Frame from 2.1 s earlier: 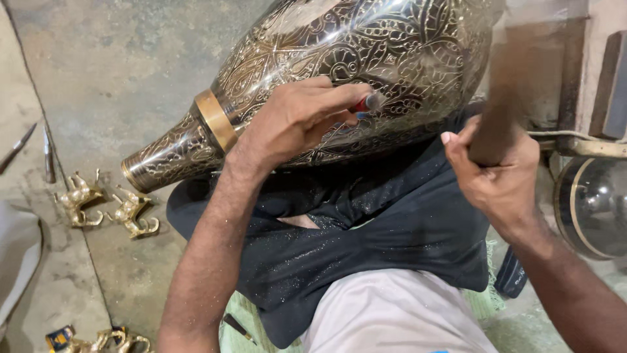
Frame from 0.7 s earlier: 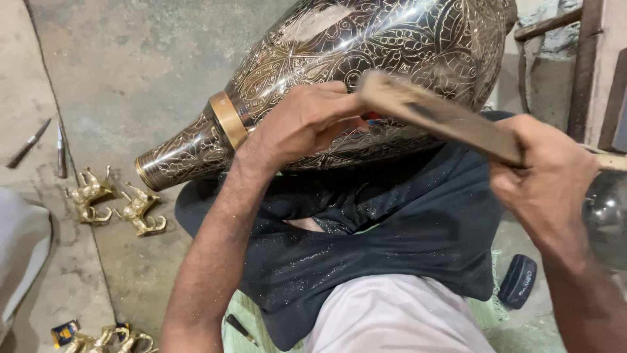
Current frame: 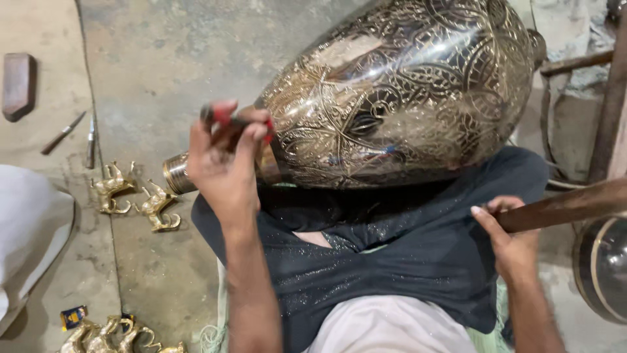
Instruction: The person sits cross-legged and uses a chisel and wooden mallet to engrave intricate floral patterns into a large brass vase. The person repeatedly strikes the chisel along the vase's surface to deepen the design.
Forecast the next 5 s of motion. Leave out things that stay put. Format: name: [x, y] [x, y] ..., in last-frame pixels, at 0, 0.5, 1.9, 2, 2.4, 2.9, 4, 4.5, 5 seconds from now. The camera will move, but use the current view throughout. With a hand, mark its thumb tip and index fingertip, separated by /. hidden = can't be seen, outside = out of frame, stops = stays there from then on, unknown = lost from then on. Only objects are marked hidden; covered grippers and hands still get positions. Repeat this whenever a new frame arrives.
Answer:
red-banded metal chisel: [233, 120] [294, 146] [310, 167] [311, 173] [310, 171] [308, 163] [310, 156] [312, 147] [307, 125]
flat wooden mallet stick: [566, 206] [497, 98] [312, 135] [253, 148] [252, 144] [226, 123] [298, 123] [345, 114] [338, 62]
left hand: [258, 125]/[235, 105] [317, 143]/[299, 133] [316, 145]/[313, 144] [317, 147]/[313, 145] [318, 146]/[312, 140] [321, 141]/[311, 134] [330, 135]/[324, 127] [331, 132]/[325, 117] [327, 128]/[311, 112]
right hand: [484, 209]/[503, 204] [500, 192]/[511, 166] [418, 139]/[417, 106] [423, 145]/[423, 110] [405, 139]/[406, 109] [415, 142]/[413, 104] [417, 115]/[409, 83] [452, 118]/[462, 105] [447, 122]/[449, 87]

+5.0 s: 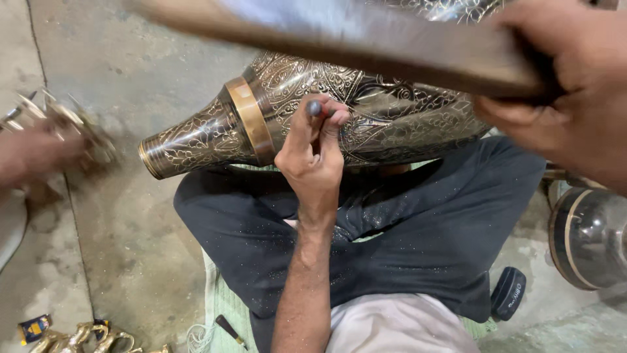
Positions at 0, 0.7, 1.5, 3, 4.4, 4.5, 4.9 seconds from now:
red-banded metal chisel: [316, 111] [324, 140] [327, 114] [317, 155] [285, 141] [254, 145] [297, 148]
flat wooden mallet stick: [353, 39] [361, 107] [358, 80] [325, 130] [453, 84] [553, 89] [535, 168]
left hand: [337, 114]/[322, 95] [342, 114]/[332, 106] [344, 117]/[334, 105] [324, 135]/[319, 127] [306, 135]/[291, 129] [285, 138]/[263, 133] [319, 143]/[298, 135]
right hand: [473, 106]/[477, 67] [461, 116]/[468, 86] [494, 111]/[494, 85] [467, 122]/[468, 96] [538, 123]/[547, 99] [523, 144]/[548, 130] [467, 189]/[479, 191]

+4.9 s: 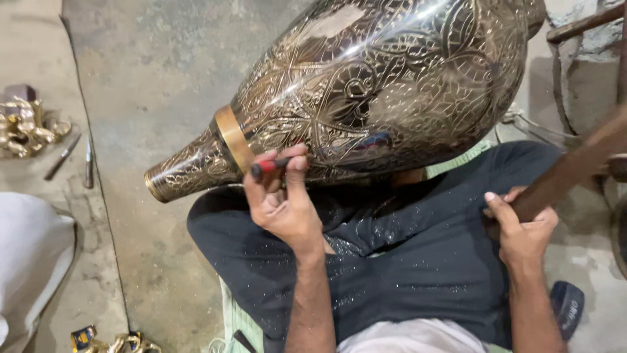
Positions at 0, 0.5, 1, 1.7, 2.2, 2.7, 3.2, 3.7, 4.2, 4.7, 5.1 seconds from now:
red-banded metal chisel: [272, 166] [298, 171] [299, 171] [300, 164] [296, 167] [300, 172] [299, 171] [299, 171] [298, 170] [301, 166] [300, 165]
flat wooden mallet stick: [573, 169] [517, 123] [336, 205] [337, 181] [294, 215] [358, 134] [295, 204] [308, 203] [327, 192] [332, 187] [241, 236]
left hand: [295, 158]/[273, 152] [319, 157]/[292, 154] [317, 152]/[304, 158] [316, 156]/[297, 151] [326, 163]/[306, 153] [318, 160]/[301, 158] [310, 175]/[303, 159] [306, 171]/[292, 159] [288, 183]/[293, 157] [318, 159]/[300, 153] [327, 166]/[302, 155]
right hand: [490, 197]/[505, 200] [478, 199]/[491, 185] [440, 209]/[418, 169] [427, 178]/[411, 143] [434, 170]/[416, 141] [445, 130]/[430, 113] [370, 168]/[373, 151] [401, 167]/[405, 158] [399, 163]/[408, 152] [407, 165]/[408, 147] [412, 166]/[409, 146]

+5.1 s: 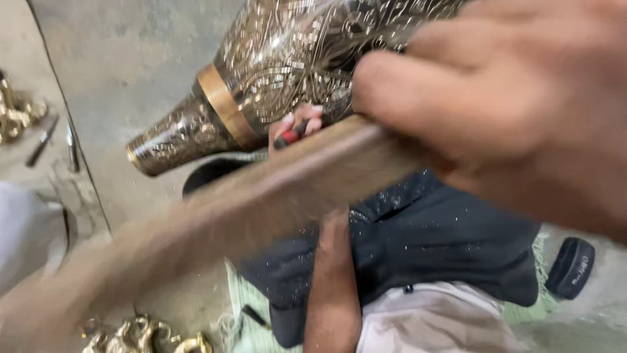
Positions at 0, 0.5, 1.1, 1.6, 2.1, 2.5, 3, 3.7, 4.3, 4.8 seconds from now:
red-banded metal chisel: [292, 134] [292, 128] [298, 141] [296, 143] [296, 143] [295, 141] [305, 134] [272, 147] [290, 133] [291, 123]
flat wooden mallet stick: [225, 221] [225, 202] [362, 82] [314, 165] [294, 178] [309, 168] [336, 146] [403, 49] [373, 62] [304, 141]
left hand: [323, 133]/[293, 123] [305, 143]/[290, 125] [316, 130]/[291, 125] [306, 138]/[293, 132] [311, 142]/[290, 129] [322, 133]/[292, 128] [320, 140]/[296, 127] [295, 135]/[268, 135] [310, 126]/[285, 121] [307, 131]/[292, 118]
right hand: [425, 120]/[421, 95] [406, 132]/[391, 103] [472, 73]/[462, 57] [402, 144]/[403, 125] [417, 125]/[417, 108] [430, 126]/[411, 99] [445, 108]/[436, 80] [517, 53]/[493, 22] [481, 45]/[442, 13] [402, 115]/[365, 83]

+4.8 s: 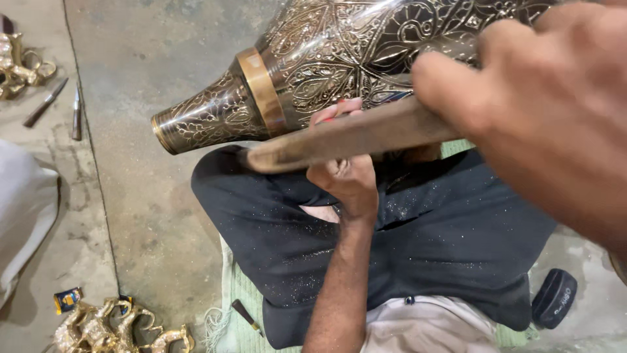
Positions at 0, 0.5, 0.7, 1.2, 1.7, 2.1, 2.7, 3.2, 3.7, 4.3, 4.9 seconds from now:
red-banded metal chisel: [333, 117] [333, 123] [333, 124] [334, 125] [339, 117] [339, 118] [342, 120] [237, 151] [187, 258] [269, 152] [269, 141]
flat wooden mallet stick: [358, 134] [328, 157] [341, 147] [340, 162] [378, 132] [348, 146] [321, 159] [405, 29] outside outside [315, 37]
left hand: [348, 127]/[335, 112] [356, 127]/[330, 112] [361, 131]/[330, 113] [338, 132]/[339, 109] [356, 120]/[342, 108] [363, 123]/[339, 108] [341, 144]/[338, 113] [259, 144]/[236, 144] [205, 251]/[191, 245] [294, 153]/[265, 128] [292, 145]/[257, 128]
right hand: [463, 123]/[437, 86] [493, 132]/[458, 88] [497, 123]/[469, 82] [510, 141]/[465, 92] [510, 127]/[465, 74] [515, 119]/[478, 76] [507, 117]/[470, 78] [552, 63]/[549, 16] [573, 130]/[591, 133] [542, 57]/[553, 22] outside

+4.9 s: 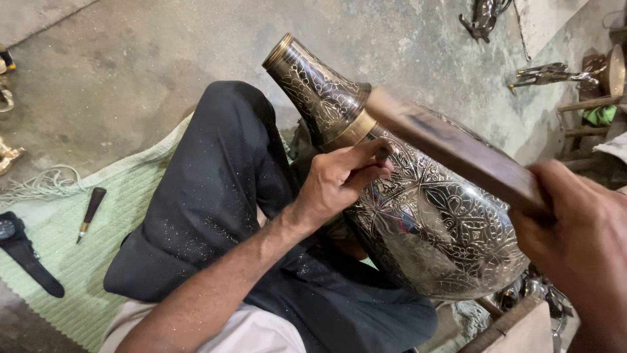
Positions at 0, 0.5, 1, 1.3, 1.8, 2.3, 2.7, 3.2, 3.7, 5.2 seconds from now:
red-banded metal chisel: [380, 155] [378, 157] [373, 167] [381, 158] [372, 164] [373, 170] [385, 170] [382, 179] [388, 182] [387, 159]
flat wooden mallet stick: [458, 152] [451, 105] [415, 153] [447, 140] [447, 169] [463, 193] [482, 208] [465, 212] [484, 231] [452, 184]
left hand: [384, 173]/[390, 144] [381, 170]/[389, 148] [379, 169]/[385, 151] [382, 172]/[386, 160] [383, 173]/[389, 157] [385, 179]/[398, 156] [383, 185]/[398, 163] [382, 192]/[401, 171] [380, 190]/[397, 181] [384, 173]/[404, 152]
right hand: [516, 198]/[528, 186] [498, 190]/[510, 179] [501, 177]/[505, 174] [504, 188]/[508, 182] [529, 211]/[533, 196] [544, 232]/[543, 213] [537, 244]/[541, 232] [500, 252]/[517, 239] [492, 263]/[510, 255] [490, 263]/[509, 256]

